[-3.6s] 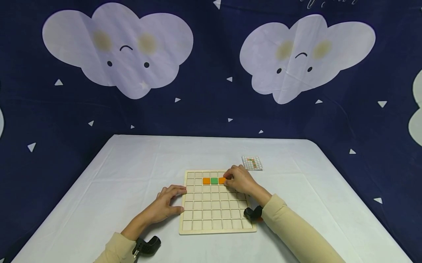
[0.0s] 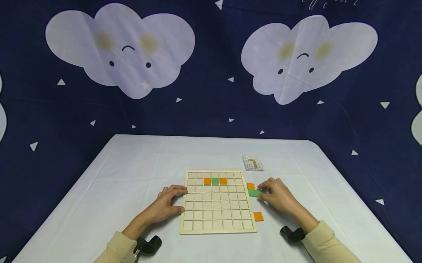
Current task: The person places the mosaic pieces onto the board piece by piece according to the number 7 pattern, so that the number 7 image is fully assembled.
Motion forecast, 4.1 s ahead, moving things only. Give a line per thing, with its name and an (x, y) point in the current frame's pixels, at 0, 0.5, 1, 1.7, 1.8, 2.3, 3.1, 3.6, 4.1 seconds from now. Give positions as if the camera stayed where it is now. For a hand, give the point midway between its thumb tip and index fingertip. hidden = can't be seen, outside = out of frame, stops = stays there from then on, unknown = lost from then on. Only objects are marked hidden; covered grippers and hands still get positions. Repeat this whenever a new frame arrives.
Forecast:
green square mosaic tile: (259, 193) (259, 193) (259, 193) (260, 194) (260, 194) (259, 192) (249, 189) (241, 188) (234, 187)
right hand: (259, 192) (261, 194) (262, 195) (262, 195) (262, 195) (261, 193) (251, 190) (243, 189) (237, 188)

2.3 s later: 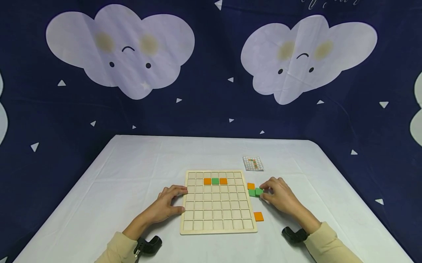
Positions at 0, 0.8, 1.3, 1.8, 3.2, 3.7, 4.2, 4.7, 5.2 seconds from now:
green square mosaic tile: (259, 192) (249, 189) (241, 188) (234, 187) (224, 188) stops
right hand: (261, 193) (251, 190) (243, 189) (237, 188) (226, 189) stops

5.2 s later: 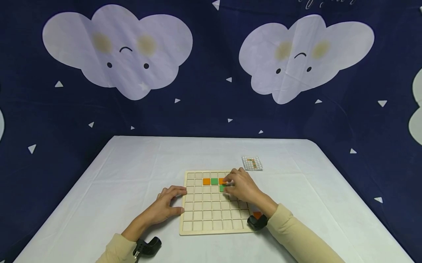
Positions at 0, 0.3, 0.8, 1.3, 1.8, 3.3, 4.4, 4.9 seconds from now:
right hand: (224, 187) (226, 185) (231, 184) (241, 184) (249, 188) (258, 207) (259, 215) (259, 217)

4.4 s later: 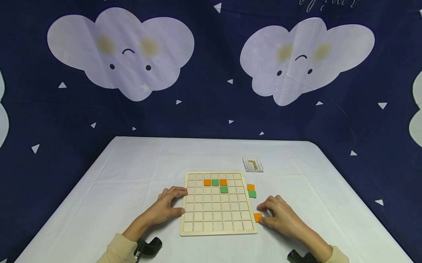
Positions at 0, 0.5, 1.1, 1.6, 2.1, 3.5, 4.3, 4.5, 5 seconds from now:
orange square mosaic tile: (258, 218) (258, 218) (259, 218) (259, 217) (258, 216) (242, 202) (231, 198) (229, 197) (225, 196)
right hand: (259, 216) (259, 218) (260, 219) (261, 219) (260, 217) (244, 204) (234, 200) (231, 199) (227, 197)

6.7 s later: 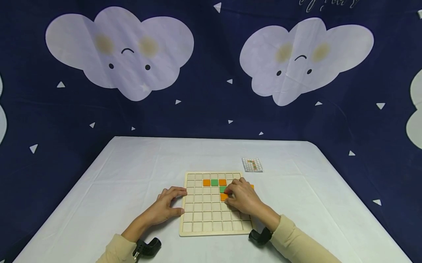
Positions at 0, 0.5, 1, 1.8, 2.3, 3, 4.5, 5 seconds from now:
right hand: (225, 198) (227, 198) (232, 196) (243, 195) (249, 195) (253, 197) (260, 199) (260, 199)

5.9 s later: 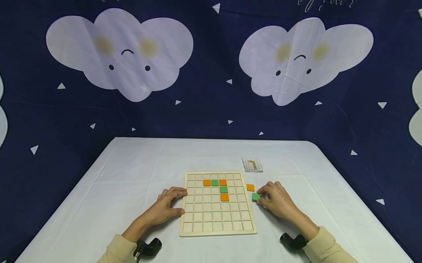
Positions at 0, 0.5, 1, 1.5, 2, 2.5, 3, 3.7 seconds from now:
green square mosaic tile: (256, 197) (252, 196) (244, 199) (237, 202) (231, 204) (227, 205) stops
right hand: (259, 198) (254, 198) (246, 201) (239, 204) (233, 205) (230, 206) stops

